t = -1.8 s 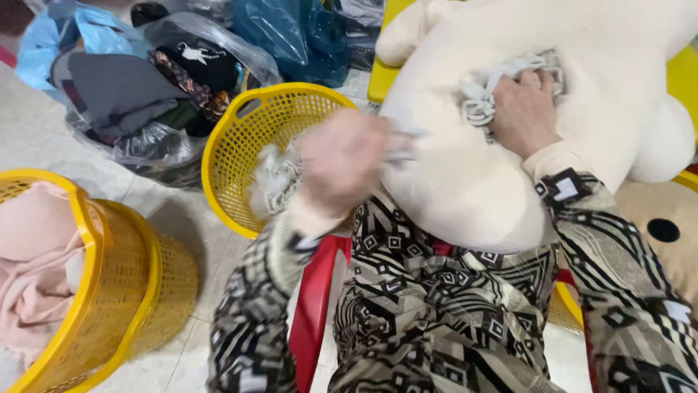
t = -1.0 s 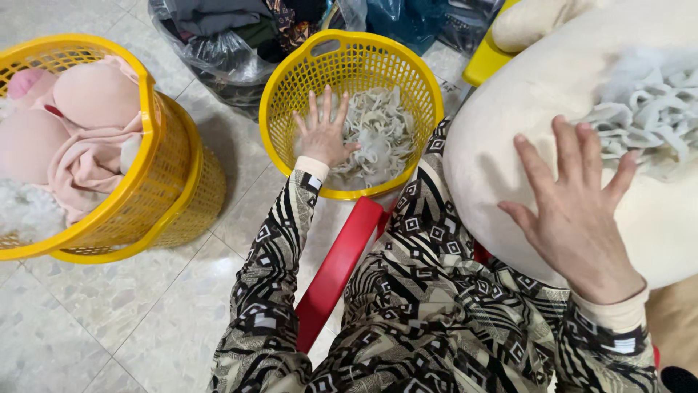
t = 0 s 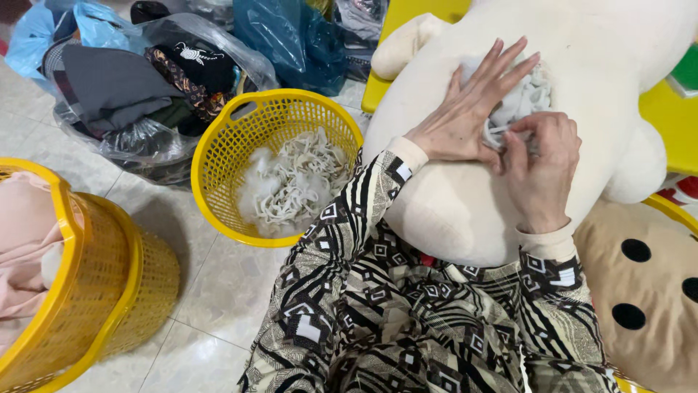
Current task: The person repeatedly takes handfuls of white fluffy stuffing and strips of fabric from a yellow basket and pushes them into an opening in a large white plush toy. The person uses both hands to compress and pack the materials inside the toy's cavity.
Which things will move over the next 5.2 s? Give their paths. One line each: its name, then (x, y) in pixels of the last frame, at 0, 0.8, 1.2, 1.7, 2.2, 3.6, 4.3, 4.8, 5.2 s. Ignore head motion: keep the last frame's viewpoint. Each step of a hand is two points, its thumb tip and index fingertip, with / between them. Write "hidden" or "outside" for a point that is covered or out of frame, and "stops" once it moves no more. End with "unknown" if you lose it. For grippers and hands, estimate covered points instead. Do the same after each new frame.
tuft of white fluffy stuffing: hidden (475, 71) (501, 84) (576, 92) (315, 89) hidden hidden hidden hidden
small bunch of white fabric strips: hidden hidden hidden hidden hidden hidden hidden (539, 175) (603, 224)
left hand: (496, 178)/(525, 59) (461, 96)/(455, 53) (491, 102)/(481, 49) (522, 124)/(539, 105) (416, 170)/(397, 129) (460, 154)/(417, 36) (476, 188)/(539, 91) (507, 177)/(540, 148) (513, 153)/(545, 70)
right hand: (506, 140)/(519, 134) (496, 82)/(514, 32) (502, 90)/(503, 82) (568, 89)/(566, 91) (337, 98)/(325, 88) (486, 111)/(511, 25) (498, 142)/(503, 128) (534, 188)/(531, 194) (610, 214)/(594, 220)

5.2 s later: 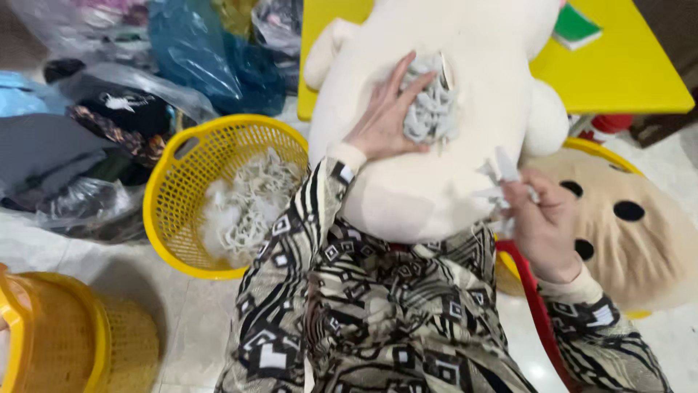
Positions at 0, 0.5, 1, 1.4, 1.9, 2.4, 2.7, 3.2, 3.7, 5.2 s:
small bunch of white fabric strips: (506, 192) (252, 198) hidden hidden hidden hidden hidden hidden hidden hidden
bunch of long white fabric strips: hidden hidden hidden hidden (416, 114) (457, 131) (581, 107) (549, 94) (407, 82) (209, 203)
left hand: (425, 148)/(427, 71) (267, 224)/(249, 209) (238, 218)/(203, 200) (337, 190)/(300, 137) (404, 183)/(378, 83) (445, 164)/(442, 115) (436, 191)/(424, 125) (478, 153)/(474, 106) (368, 82)/(386, 75) (234, 218)/(203, 195)
right hand: (508, 182)/(499, 190) (271, 179)/(251, 179) (285, 190)/(278, 153) (403, 186)/(405, 163) (401, 133)/(410, 114) (464, 127)/(460, 129) (545, 86)/(530, 97) (583, 47)/(561, 63) (417, 86)/(413, 92) (400, 173)/(401, 149)

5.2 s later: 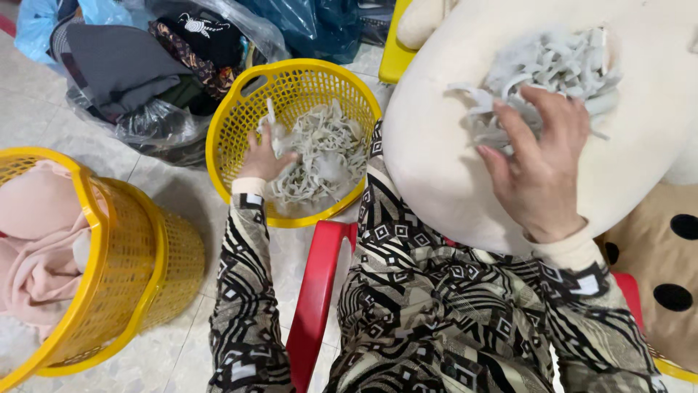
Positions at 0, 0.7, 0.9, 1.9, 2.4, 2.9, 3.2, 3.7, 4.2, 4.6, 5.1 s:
tangled bunch of white fabric strips: hidden hidden hidden (556, 114) (595, 147) (521, 159) (475, 168) (319, 161) (344, 146) (339, 146) (327, 158)
small clump of white fabric scraps: hidden hidden hidden hidden hidden hidden hidden hidden (172, 158) (247, 149) hidden
left hand: (294, 152)/(269, 122) (448, 137)/(450, 106) (470, 178)/(477, 165) (542, 171)/(584, 67) (547, 148)/(581, 89) (534, 164)/(556, 105) (424, 144)/(425, 104) (292, 164)/(293, 165) (155, 168)/(167, 166) (275, 154)/(261, 142) (326, 167)/(315, 169)
right hand: (499, 142)/(512, 115) (626, 104)/(627, 100) (484, 181)/(492, 171) (552, 124)/(563, 102) (608, 142)/(599, 143) outside (517, 167)/(512, 166) (326, 145)/(317, 143) (359, 129)/(352, 131) (349, 130)/(337, 130) (329, 149)/(326, 152)

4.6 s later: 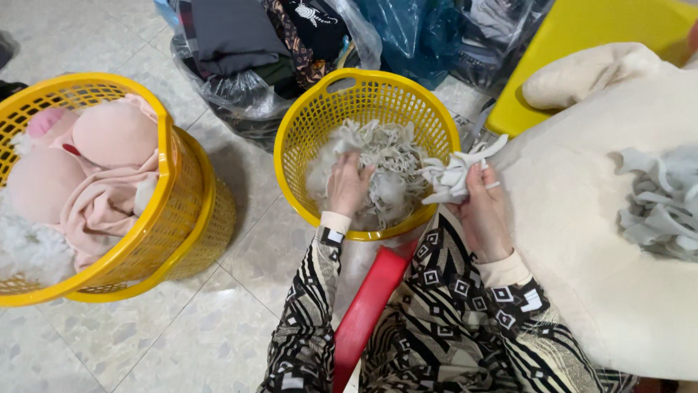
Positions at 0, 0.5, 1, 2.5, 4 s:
tangled bunch of white fabric strips: (456, 175) (432, 181) (431, 170) (366, 175) hidden
left hand: (373, 159)/(361, 142) (437, 191)/(420, 188) (403, 235)/(397, 241) (354, 185)/(356, 172) (627, 254)/(674, 139)
right hand: (474, 163)/(459, 158) (433, 171)/(427, 172) (435, 165)/(432, 167) (403, 166)/(414, 147) outside

